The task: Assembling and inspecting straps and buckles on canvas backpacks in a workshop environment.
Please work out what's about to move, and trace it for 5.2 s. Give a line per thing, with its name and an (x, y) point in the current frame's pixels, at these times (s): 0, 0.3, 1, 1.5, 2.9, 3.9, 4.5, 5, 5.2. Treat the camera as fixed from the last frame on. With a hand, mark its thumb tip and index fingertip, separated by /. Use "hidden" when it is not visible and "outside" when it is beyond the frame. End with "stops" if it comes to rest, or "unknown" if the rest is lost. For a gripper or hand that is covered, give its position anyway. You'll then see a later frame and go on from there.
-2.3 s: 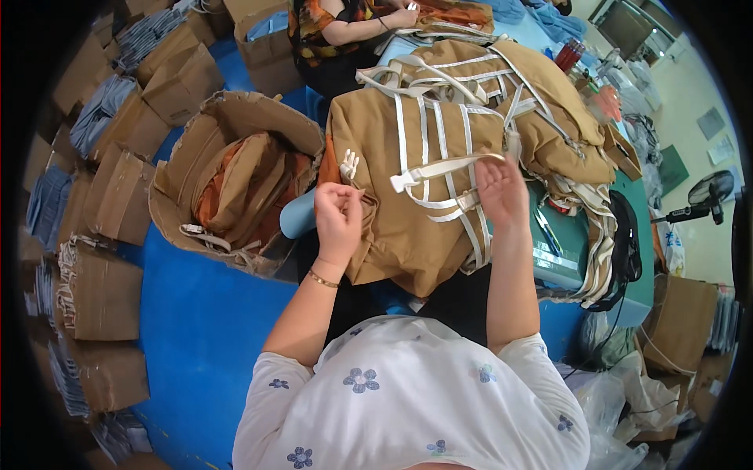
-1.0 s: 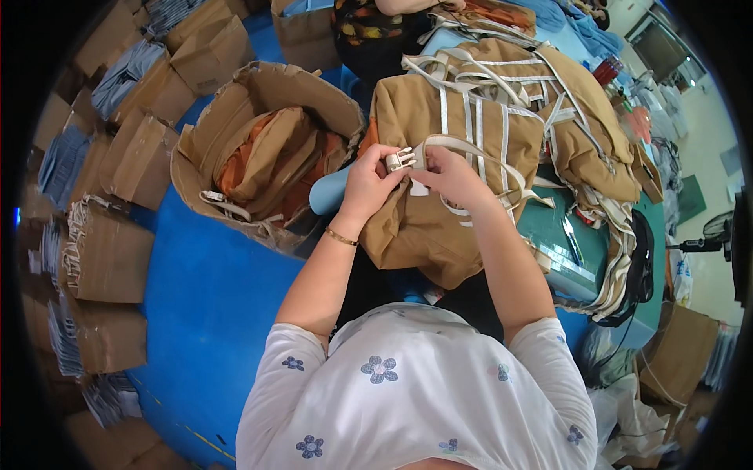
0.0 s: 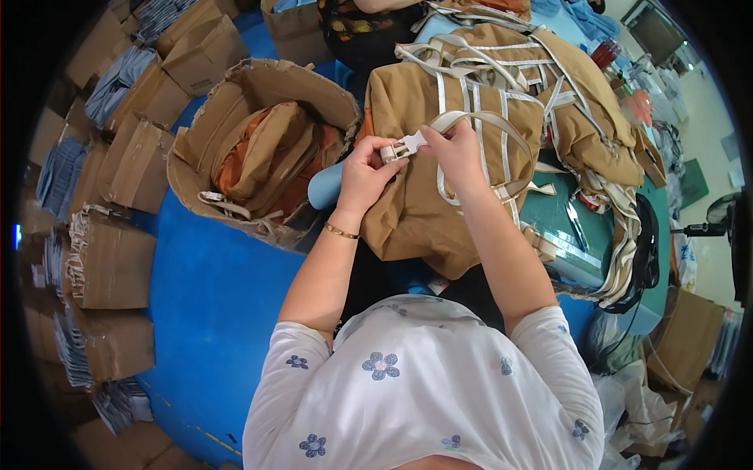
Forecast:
blue and yellow thread snips: (576, 226) (576, 226) (576, 226) (576, 226) (578, 240) (517, 280) (518, 284) (523, 280) (516, 282)
left hand: (401, 162)/(393, 146) (402, 165)/(393, 146) (321, 165)/(298, 140) (448, 202)/(460, 181) (528, 231)/(552, 222) (482, 263)/(506, 254) (481, 266)/(506, 257) stops
right hand: (423, 126)/(432, 127) (410, 132)/(421, 132) (485, 240)/(497, 225) (571, 233)/(581, 222) (555, 240)/(562, 242) (511, 293)/(507, 270) (511, 297)/(511, 274) (515, 294)/(513, 275) (508, 296)/(507, 276)

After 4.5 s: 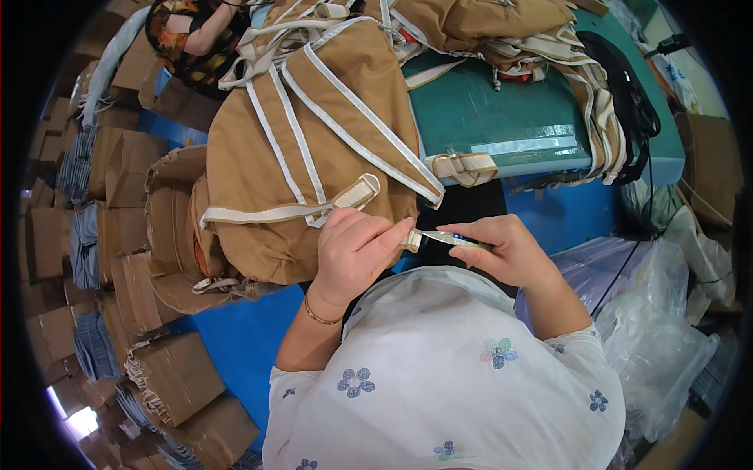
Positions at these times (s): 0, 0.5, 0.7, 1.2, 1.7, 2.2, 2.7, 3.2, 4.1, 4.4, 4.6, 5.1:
tan canvas backpack with white straps: (314, 153) (313, 152) (313, 153) (315, 154) (315, 152) (306, 156) (301, 163) (305, 161) (312, 154) (316, 160) stops
blue and yellow thread snips: (452, 240) (455, 231) (447, 239) (452, 243) (456, 224) (430, 214) (446, 201) (528, 156) (515, 155) (498, 178) (495, 180) (507, 163)
left hand: (396, 243)/(410, 223) (390, 246)/(405, 222) (391, 245)/(406, 223) (395, 248)/(411, 226) (386, 239)/(403, 222) (316, 212)/(329, 187) (212, 257)/(218, 218) (184, 314)/(152, 326) (333, 189)/(340, 171) (268, 208)/(266, 193) (259, 209)/(260, 196) (258, 216)/(252, 197)
right hand: (453, 256)/(444, 228) (455, 252)/(446, 227) (447, 259)/(438, 233) (453, 260)/(444, 235) (453, 245)/(450, 223) (426, 236)/(423, 212) (440, 216)/(435, 196) (508, 164)/(515, 145) (492, 160)/(500, 145) (483, 186)/(485, 169) (485, 185)/(485, 168) (485, 170)/(484, 153)

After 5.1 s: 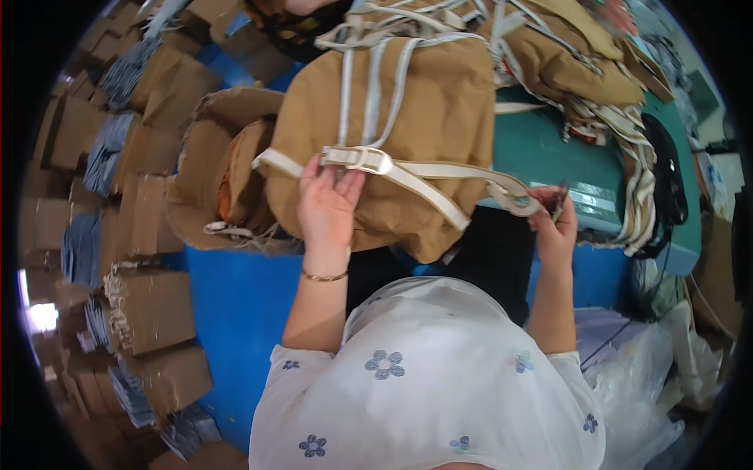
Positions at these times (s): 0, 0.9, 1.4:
blue and yellow thread snips: (559, 206) (499, 214) (514, 206)
left hand: (319, 173)/(318, 154) (238, 185)/(231, 169) (259, 206)/(254, 197)
right hand: (537, 206)/(540, 191) (486, 212)/(478, 204) (493, 206)/(494, 193)

